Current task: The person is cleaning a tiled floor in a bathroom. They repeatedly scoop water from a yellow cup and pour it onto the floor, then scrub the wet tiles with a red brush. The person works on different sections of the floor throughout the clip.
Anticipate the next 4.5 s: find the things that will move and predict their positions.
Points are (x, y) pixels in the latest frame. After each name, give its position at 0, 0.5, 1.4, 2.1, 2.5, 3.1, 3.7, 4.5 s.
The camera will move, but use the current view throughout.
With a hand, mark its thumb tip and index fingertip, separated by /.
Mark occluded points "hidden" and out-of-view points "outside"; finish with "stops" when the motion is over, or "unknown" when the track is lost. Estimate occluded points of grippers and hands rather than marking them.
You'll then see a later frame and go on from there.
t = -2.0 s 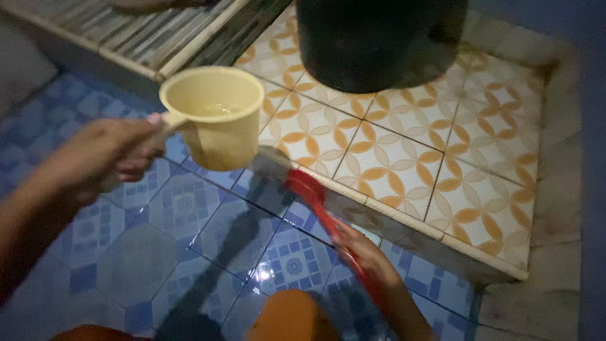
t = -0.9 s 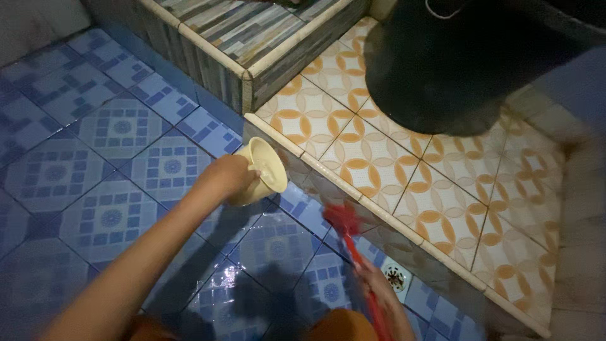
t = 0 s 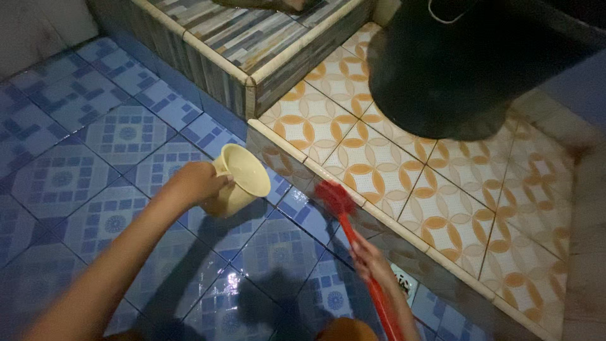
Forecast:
yellow plastic cup with handle: (237, 181) (230, 184) (279, 196) (310, 207) (311, 210) (294, 205) (243, 167) (297, 211)
red long-handled scrub brush: (349, 233) (263, 179) (314, 215) (362, 243) (369, 264) (328, 231) (334, 270) (335, 278)
left hand: (230, 179)/(212, 185) (222, 185)/(199, 193) (274, 203)/(250, 200) (308, 213)/(285, 207) (306, 213)/(282, 210) (291, 207)/(270, 201) (242, 163)/(232, 160) (298, 206)/(281, 205)
right hand: (352, 245)/(350, 232) (261, 178)/(257, 171) (313, 217)/(309, 208) (364, 252)/(361, 239) (369, 264)/(366, 264) (333, 244)/(336, 246) (341, 278)/(339, 280) (339, 289)/(341, 280)

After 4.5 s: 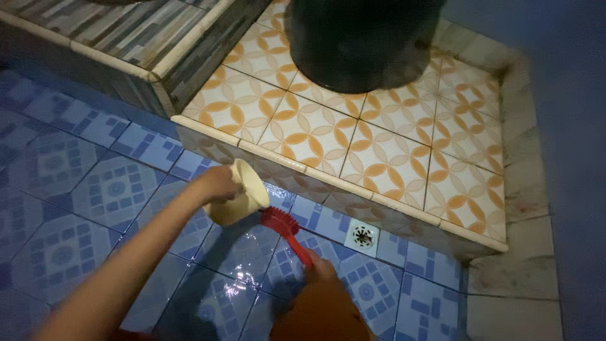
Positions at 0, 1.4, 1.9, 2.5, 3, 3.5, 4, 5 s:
yellow plastic cup with handle: (241, 194) (347, 194) (409, 211) (430, 210) (449, 216) (451, 220) (444, 225) (377, 183)
red long-handled scrub brush: (299, 250) (378, 257) (381, 265) (386, 259) (366, 261) (370, 275) (402, 288) (322, 246)
left hand: (241, 189)/(224, 193) (324, 217)/(313, 201) (400, 233)/(385, 223) (416, 233)/(402, 218) (432, 233)/(423, 226) (440, 247)/(432, 236) (430, 244)/(418, 234) (358, 216)/(357, 204)
right hand: (304, 259)/(306, 250) (401, 249)/(393, 250) (381, 258)/(376, 255) (397, 253)/(387, 256) (369, 256)/(371, 252) (381, 264)/(374, 264) (415, 273)/(410, 274) (343, 245)/(335, 245)

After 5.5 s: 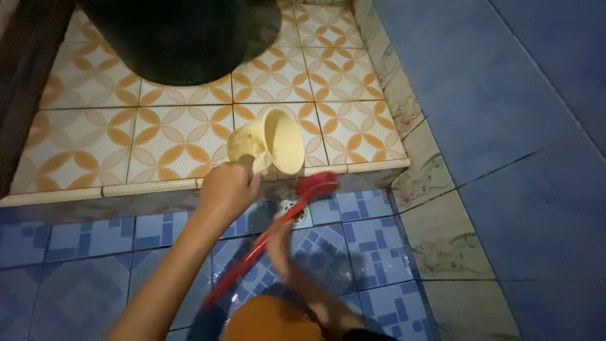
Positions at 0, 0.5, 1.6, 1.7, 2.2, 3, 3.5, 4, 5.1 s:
yellow plastic cup with handle: (269, 143) (263, 162) (175, 164) (173, 164) (145, 184) outside outside outside outside
red long-handled scrub brush: (284, 220) (306, 218) (229, 214) (246, 212) (221, 194) (127, 204) (72, 286) (87, 317) (134, 309)
left hand: (262, 176)/(249, 172) (260, 192)/(248, 187) (166, 189)/(150, 186) (163, 192)/(149, 186) (129, 210)/(123, 202) outside outside outside outside
right hand: (280, 218)/(281, 215) (307, 208)/(298, 214) (235, 220)/(215, 207) (249, 218)/(232, 205) (177, 209)/(166, 195) (131, 212)/(126, 207) (74, 286)/(79, 279) (96, 311)/(80, 310) (158, 291)/(131, 297)

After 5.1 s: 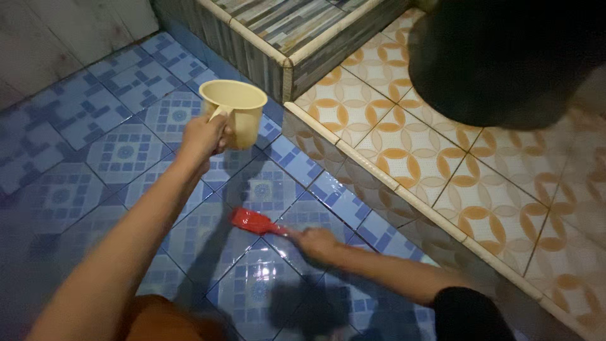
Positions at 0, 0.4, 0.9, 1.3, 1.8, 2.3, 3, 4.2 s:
yellow plastic cup with handle: (234, 112) (244, 111) (240, 106) (225, 114) (229, 114) (238, 115) (233, 123) (63, 123)
red long-handled scrub brush: (286, 232) (283, 173) (259, 171) (248, 207) (301, 201) (332, 202) (273, 173) (210, 230)
left hand: (224, 114)/(227, 127) (230, 114)/(232, 130) (230, 112)/(233, 128) (217, 116)/(220, 130) (219, 117)/(221, 132) (227, 117)/(228, 132) (215, 126)/(217, 139) (55, 130)/(61, 140)
right hand: (305, 237)/(290, 223) (289, 182)/(285, 170) (261, 179)/(263, 177) (268, 215)/(248, 198) (312, 214)/(308, 199) (343, 224)/(335, 204) (268, 167)/(273, 172) (230, 235)/(215, 231)

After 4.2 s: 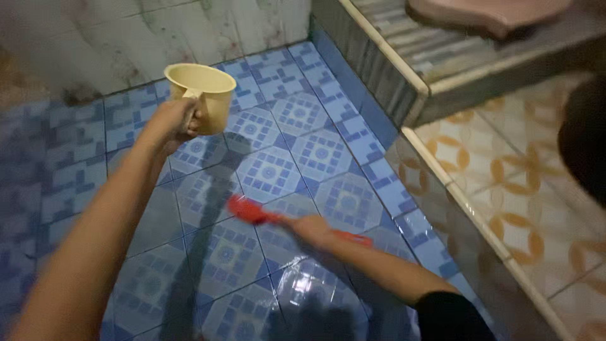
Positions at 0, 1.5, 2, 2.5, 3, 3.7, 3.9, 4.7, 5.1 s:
yellow plastic cup with handle: (202, 97) (220, 74) (203, 93) (190, 62) (199, 71) (206, 75) (207, 69) (193, 66) (189, 60)
red long-handled scrub brush: (282, 221) (220, 191) (333, 155) (195, 263) (334, 176) (389, 206) (317, 232) (305, 156) (167, 179)
left hand: (195, 101)/(196, 110) (213, 82)/(216, 100) (191, 94)/(194, 109) (197, 82)/(202, 82) (190, 82)/(197, 94) (197, 84)/(205, 100) (200, 79)/(208, 95) (184, 75)/(192, 91) (181, 72)/(190, 88)
right hand: (298, 232)/(286, 224) (243, 210)/(236, 192) (329, 163)/(337, 164) (208, 269)/(210, 259) (331, 192)/(338, 191) (379, 222)/(388, 213) (317, 258)/(329, 238) (307, 159)/(316, 174) (197, 190)/(201, 185)

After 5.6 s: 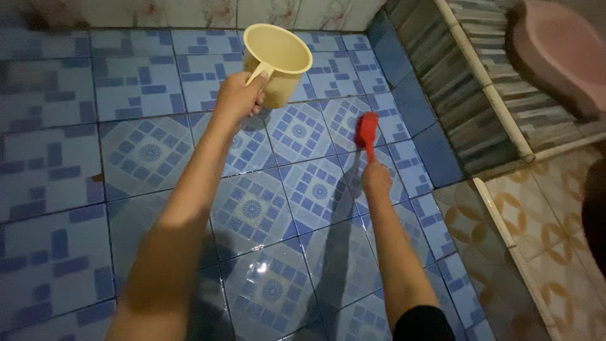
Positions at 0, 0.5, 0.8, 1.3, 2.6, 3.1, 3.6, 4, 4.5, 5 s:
yellow plastic cup with handle: (276, 63) (290, 68) (281, 59) (309, 84) (245, 105) (239, 102) (229, 89) (235, 92) (243, 101) (259, 109)
red long-handled scrub brush: (370, 154) (257, 222) (379, 186) (262, 235) (354, 187) (273, 262) (275, 280) (363, 218) (377, 253) (328, 244)
left hand: (264, 74)/(263, 92) (277, 74)/(272, 95) (268, 67)/(262, 89) (303, 87)/(286, 107) (232, 94)/(222, 108) (232, 96)/(220, 103) (227, 89)/(211, 96) (225, 92)/(215, 106) (228, 97)/(221, 111) (240, 107)/(227, 122)
right hand: (365, 164)/(369, 158) (271, 230)/(271, 219) (372, 193)/(378, 188) (282, 250)/(274, 229) (359, 203)/(355, 186) (290, 272)/(270, 250) (303, 290)/(283, 267) (361, 236)/(369, 230) (387, 260)/(393, 260) (343, 258)/(345, 247)

